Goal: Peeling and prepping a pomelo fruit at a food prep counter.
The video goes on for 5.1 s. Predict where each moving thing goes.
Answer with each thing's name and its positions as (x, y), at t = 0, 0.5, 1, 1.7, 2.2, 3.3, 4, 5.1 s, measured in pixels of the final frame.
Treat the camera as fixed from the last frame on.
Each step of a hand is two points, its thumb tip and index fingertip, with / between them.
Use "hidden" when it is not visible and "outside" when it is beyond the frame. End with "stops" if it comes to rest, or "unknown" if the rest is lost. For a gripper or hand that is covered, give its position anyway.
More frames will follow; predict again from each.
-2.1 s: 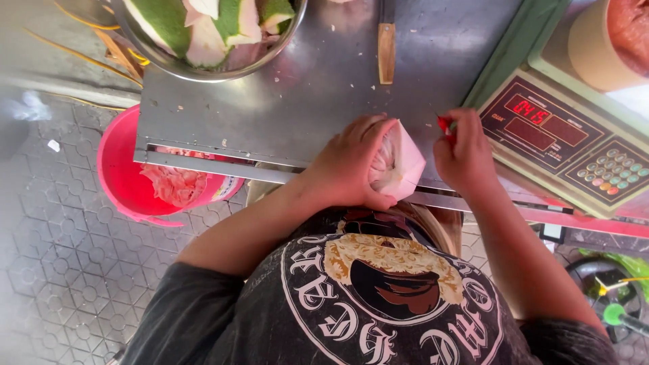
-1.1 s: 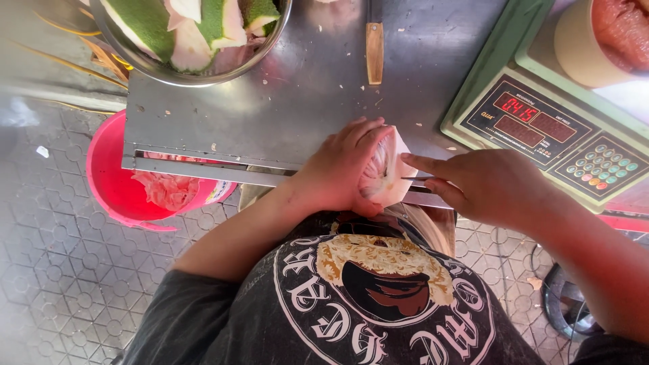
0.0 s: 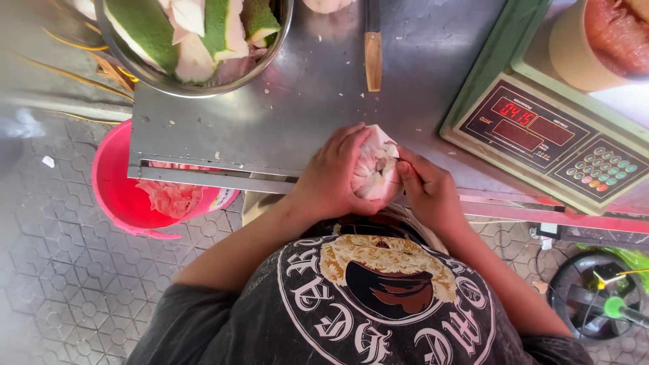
pale pink pomelo: (376, 167) (359, 158) (346, 154) (355, 143) (342, 156) (334, 152) (309, 133) (384, 166)
red-handled paring knife: (400, 152) (392, 119) (370, 99) (370, 99) (370, 99) (370, 99) (370, 99) (407, 185)
large piece of pomelo pith: hidden hidden (330, 118) (337, 141) (327, 119) outside (176, 2) (176, 2)
left hand: (378, 204)/(364, 128) (350, 154)/(314, 105) (341, 129)/(338, 132) (345, 147)/(338, 103) (337, 135)/(338, 110) (130, 7)/outside (322, 178)/(285, 98) (385, 203)/(404, 136)
right hand: (401, 164)/(397, 147) (401, 137)/(404, 114) (338, 186)/(364, 115) (342, 186)/(373, 104) (339, 191)/(354, 119) (333, 186)/(355, 102) (371, 96)/(381, 71) (419, 193)/(403, 165)

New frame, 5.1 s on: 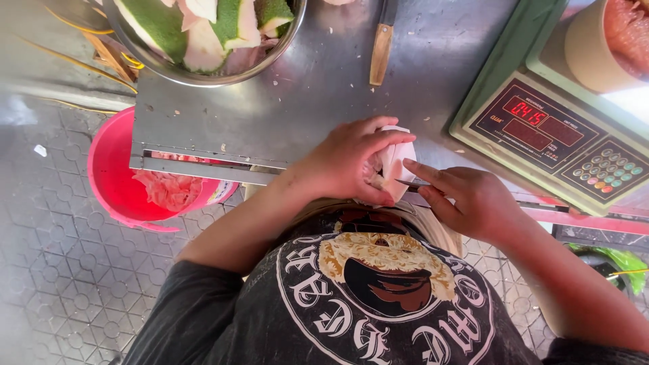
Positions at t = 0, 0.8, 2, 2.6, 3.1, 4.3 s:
pale pink pomelo: (389, 164) (390, 163) (342, 155) (344, 161) (333, 151) (340, 153)
red-handled paring knife: (412, 185) (403, 179) (430, 155) (430, 155) (430, 155) hidden
left hand: (389, 202)/(410, 135) (391, 205)/(394, 127) (327, 158)/(326, 126) (318, 128)/(311, 134) (329, 119)/(329, 119) unknown
right hand: (423, 193)/(408, 164) (401, 186)/(397, 158) (330, 187)/(353, 113) (337, 188)/(356, 123) (316, 171)/(328, 102) (382, 125)/(380, 97)

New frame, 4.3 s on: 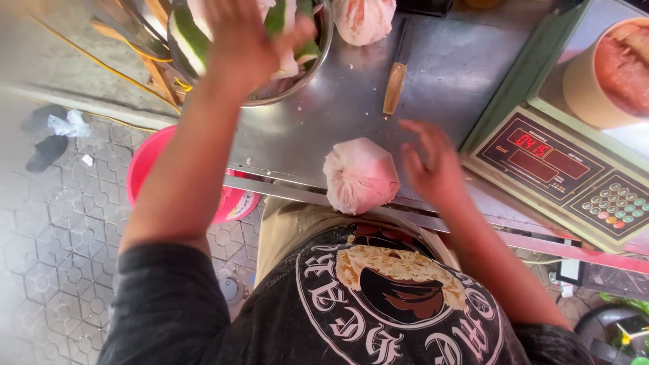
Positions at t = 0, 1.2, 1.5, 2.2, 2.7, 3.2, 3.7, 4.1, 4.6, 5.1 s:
pale pink pomelo: (361, 175) (408, 192) (410, 195) (409, 195) (404, 189) (400, 186) (399, 183) (392, 177) (390, 179) (397, 142)
red-handled paring knife: hidden (436, 225) (438, 219) (428, 218) hidden hidden hidden hidden hidden (437, 172)
long narrow strip of pomelo pith: hidden hidden hidden hidden hidden hidden (414, 147) (328, 46) (261, 91) (261, 91)
right hand: (402, 152)/(402, 127) (441, 237)/(431, 203) (440, 230)/(428, 189) (428, 229)/(420, 189) (422, 202)/(415, 180) (423, 206)/(407, 184) (430, 145)/(424, 133) (355, 49)/(350, 45) (427, 163)/(427, 168) (443, 121)/(420, 130)

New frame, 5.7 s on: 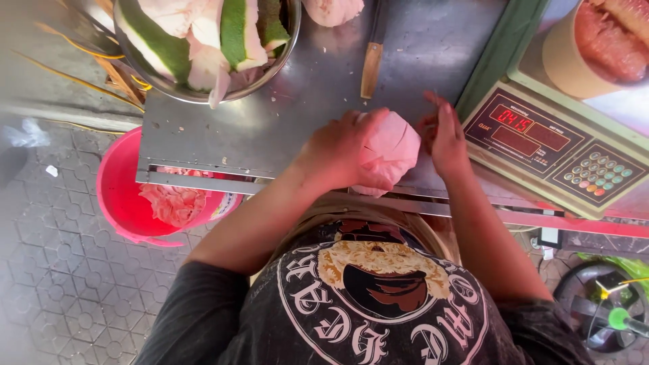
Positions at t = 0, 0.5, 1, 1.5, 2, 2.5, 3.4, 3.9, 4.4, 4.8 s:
pale pink pomelo: (385, 152) (392, 151) (391, 154) (386, 152) (385, 153) (381, 150) (400, 155) (400, 155) (394, 150) (400, 155)
red-handled paring knife: (416, 162) (412, 172) (409, 171) (406, 170) hidden hidden (416, 164) (413, 155) (410, 145) (405, 156)
small scrap of pomelo pith: hidden hidden hidden hidden (425, 95) (370, 105) (250, 126) stops
left hand: (384, 188)/(387, 109) (391, 195)/(384, 109) (391, 198)/(376, 113) (391, 195)/(366, 113) (384, 198)/(360, 122) (379, 163)/(352, 114) (398, 186)/(399, 111) (400, 187)/(392, 114) (394, 180)/(383, 105) (401, 187)/(387, 115)
right hand: (440, 108)/(424, 101) (413, 181)/(410, 146) (410, 169)/(407, 147) (409, 179)/(411, 142) (430, 113)/(422, 103) (294, 14)/outside (422, 173)/(410, 143) (419, 165)/(406, 142) (417, 149)/(405, 128) (411, 155)/(399, 133)

